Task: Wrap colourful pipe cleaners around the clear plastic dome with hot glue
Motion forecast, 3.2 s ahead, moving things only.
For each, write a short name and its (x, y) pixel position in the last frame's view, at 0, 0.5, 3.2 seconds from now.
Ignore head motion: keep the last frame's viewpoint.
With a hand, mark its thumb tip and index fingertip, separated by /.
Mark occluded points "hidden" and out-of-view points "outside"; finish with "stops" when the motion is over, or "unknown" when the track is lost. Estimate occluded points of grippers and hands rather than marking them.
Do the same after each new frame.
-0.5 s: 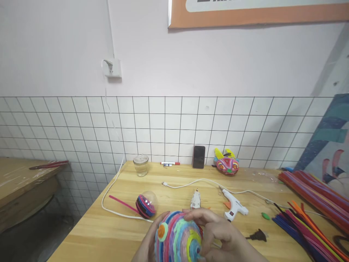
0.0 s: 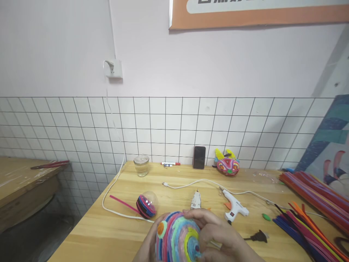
colourful pipe-cleaner lion head ball with tassels: (177, 240) (175, 235) (171, 229)
right hand: (195, 258)/(198, 261) (196, 245)/(193, 248) (193, 235)/(185, 222)

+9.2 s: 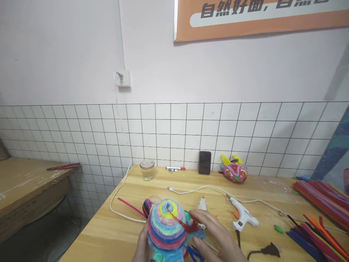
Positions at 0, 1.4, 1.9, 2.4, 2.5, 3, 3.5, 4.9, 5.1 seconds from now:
colourful pipe-cleaner lion head ball with tassels: (168, 230) (177, 232) (182, 219) (210, 185) (210, 186) (217, 189) (222, 192) (227, 202) (228, 201)
right hand: (195, 240)/(191, 215) (189, 255)/(189, 222) (197, 242)/(195, 214) (229, 206)/(225, 183) (231, 202)/(224, 181) (231, 197)/(223, 177) (241, 185)/(226, 176) (232, 183)/(216, 185) (232, 184)/(216, 187)

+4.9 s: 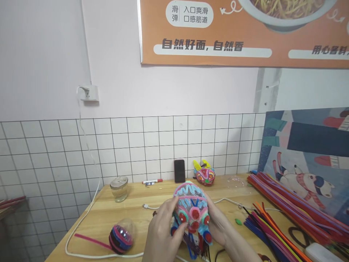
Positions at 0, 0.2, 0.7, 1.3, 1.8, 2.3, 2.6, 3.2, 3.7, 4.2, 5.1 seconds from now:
colourful pipe-cleaner lion head ball with tassels: (191, 209) (191, 207) (190, 209) (185, 210) (184, 210) (184, 205) (184, 204) (180, 208) (182, 200) (194, 203) (193, 204)
left hand: (180, 221)/(178, 197) (181, 221)/(181, 202) (180, 221)/(185, 206) (176, 210)/(177, 200) (178, 212)/(177, 198) (165, 200)/(172, 193) (168, 202)/(174, 195) (172, 207)/(170, 196) (175, 214)/(172, 191) (179, 226)/(179, 194) (176, 209)/(176, 218)
right hand: (195, 190)/(183, 194) (195, 190)/(182, 196) (194, 191)/(179, 196) (191, 194)/(179, 197) (190, 194)/(178, 205) (194, 196)/(179, 221) (194, 197)/(177, 218) (192, 197)/(179, 230) (193, 194)/(177, 213) (200, 193)/(193, 204) (204, 193)/(189, 199)

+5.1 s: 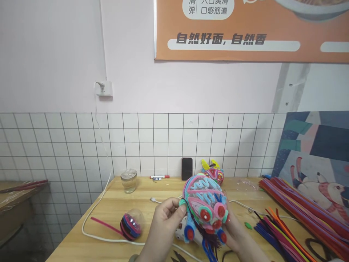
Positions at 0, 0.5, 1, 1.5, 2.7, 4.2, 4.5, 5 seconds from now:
colourful pipe-cleaner lion head ball with tassels: (204, 202) (204, 201) (205, 204) (207, 203) (202, 200) (207, 198) (208, 195) (205, 190)
left hand: (189, 204)/(187, 213) (188, 203)/(189, 215) (199, 217)/(194, 220) (196, 213)/(195, 213) (186, 202)/(185, 204) (177, 195)/(174, 197) (169, 188)/(172, 191) (177, 193)/(186, 196)
right hand: (215, 192)/(199, 196) (211, 198)/(193, 195) unknown

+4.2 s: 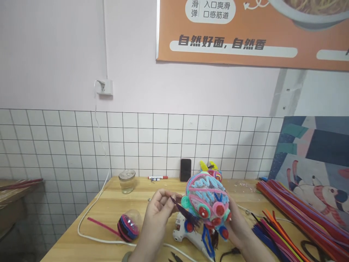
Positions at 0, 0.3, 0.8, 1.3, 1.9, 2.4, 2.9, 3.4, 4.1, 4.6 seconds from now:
colourful pipe-cleaner lion head ball with tassels: (207, 199) (207, 196) (205, 191) (186, 194) (182, 212) (207, 188) (212, 187) (199, 195) (197, 191) (190, 199)
left hand: (176, 195)/(173, 198) (169, 188)/(171, 191) (176, 194)/(185, 197) (190, 208)/(184, 185) (170, 201)/(174, 183) (168, 189)/(165, 182) (175, 194)/(170, 184) (181, 201)/(181, 196) (182, 203)/(174, 185) (195, 214)/(187, 191)
right hand: (218, 191)/(209, 189) (223, 185)/(209, 183) (218, 184)/(206, 184) (196, 203)/(186, 203) (199, 207)/(178, 209) (223, 190)/(206, 186) (223, 186)/(213, 182) (208, 191)/(195, 194) (208, 190)/(196, 187) (186, 222)/(207, 195)

